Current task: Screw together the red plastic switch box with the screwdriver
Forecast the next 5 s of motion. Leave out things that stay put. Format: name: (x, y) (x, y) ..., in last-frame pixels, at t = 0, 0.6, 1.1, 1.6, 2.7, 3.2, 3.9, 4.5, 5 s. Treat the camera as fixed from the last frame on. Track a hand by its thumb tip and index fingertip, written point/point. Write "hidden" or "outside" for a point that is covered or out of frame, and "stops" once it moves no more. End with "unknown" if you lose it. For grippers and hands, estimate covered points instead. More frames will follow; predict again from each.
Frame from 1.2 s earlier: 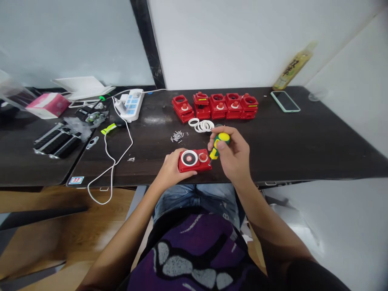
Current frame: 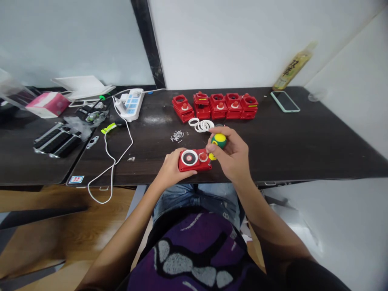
green and yellow screwdriver: (216, 148) (217, 148) (218, 147) (222, 149) (213, 148) (223, 146) (213, 131) (223, 128) (233, 158)
left hand: (196, 172)/(188, 152) (196, 172)/(188, 152) (196, 172)/(188, 152) (196, 172)/(188, 152) (196, 172)/(188, 152) (196, 172)/(188, 152) (185, 157)/(182, 142) (177, 143)/(180, 143) (179, 140)/(179, 140)
right hand: (207, 147)/(211, 131) (209, 146)/(218, 136) (212, 145)/(218, 135) (223, 142)/(223, 135) (212, 148)/(215, 137) (246, 135)/(228, 125) (241, 115)/(231, 117) (244, 114)/(241, 114) (246, 144)/(243, 143)

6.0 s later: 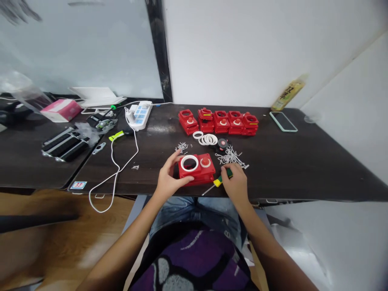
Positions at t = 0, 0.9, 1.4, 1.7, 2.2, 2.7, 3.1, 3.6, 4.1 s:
red switch box cover: (197, 165) (168, 162) (173, 164) stops
red switch box base: (198, 179) (198, 179) (198, 179) (198, 179) (198, 179) (198, 179) (188, 176) (196, 174) (196, 174)
white plastic ring: (189, 163) (161, 160) (167, 162) stops
black round module with pink center: (193, 171) (192, 172) (208, 156) (229, 142) (230, 143) (223, 141) stops
clear round disc: hidden hidden hidden hidden hidden hidden (190, 173) (203, 151) (224, 138)
left hand: (194, 178)/(180, 151) (165, 168)/(159, 161) (170, 171)/(165, 167) stops
right hand: (223, 168)/(222, 170) (190, 175)/(188, 169) (205, 156)/(204, 152) (222, 140)/(223, 140) (223, 143)/(224, 139) (198, 165)/(198, 160) (183, 184)/(189, 183) (207, 149)/(206, 152) (228, 137)/(228, 136)

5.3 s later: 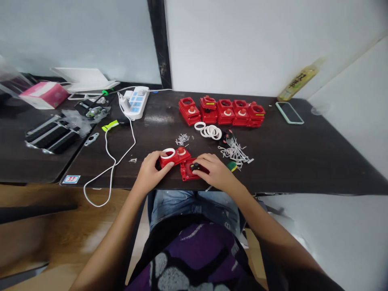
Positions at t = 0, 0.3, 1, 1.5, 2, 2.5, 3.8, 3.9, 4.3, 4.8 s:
red switch box cover: (175, 155) (176, 155) (176, 156) (191, 145) (199, 117) (202, 120) (194, 130) stops
white plastic ring: (168, 153) (168, 152) (169, 154) (189, 143) (207, 118) (209, 119) (201, 127) stops
left hand: (171, 163)/(167, 159) (171, 163)/(167, 158) (169, 163)/(167, 156) (193, 154)/(184, 138) (209, 128)/(203, 103) (209, 116)/(203, 108) (199, 122)/(197, 118) (199, 124)/(197, 118) (197, 119)/(195, 115) (198, 125)/(194, 117)
right hand: (194, 171)/(192, 165) (195, 168)/(194, 167) (205, 163)/(202, 160) (221, 156)/(219, 150) (206, 117)/(210, 121) (208, 128)/(209, 112) (201, 131)/(202, 119) (199, 132)/(201, 122) (204, 135)/(196, 124) (198, 133)/(197, 123)

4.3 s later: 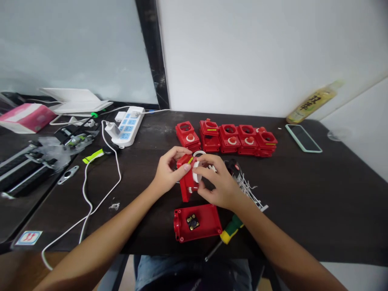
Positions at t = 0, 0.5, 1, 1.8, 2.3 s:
red switch box cover: (187, 175) (189, 174) (177, 161) (180, 163) (197, 163)
white plastic ring: (196, 171) (198, 169) (203, 151) (197, 157) hidden
left hand: (192, 164)/(191, 154) (194, 168)/(190, 156) (164, 141)/(171, 143) (162, 145)/(176, 145) (194, 168)/(182, 153)
right hand: (202, 180)/(191, 171) (194, 177)/(193, 162) (201, 158)/(201, 143) (198, 162)/(195, 152) (198, 182)/(197, 147)

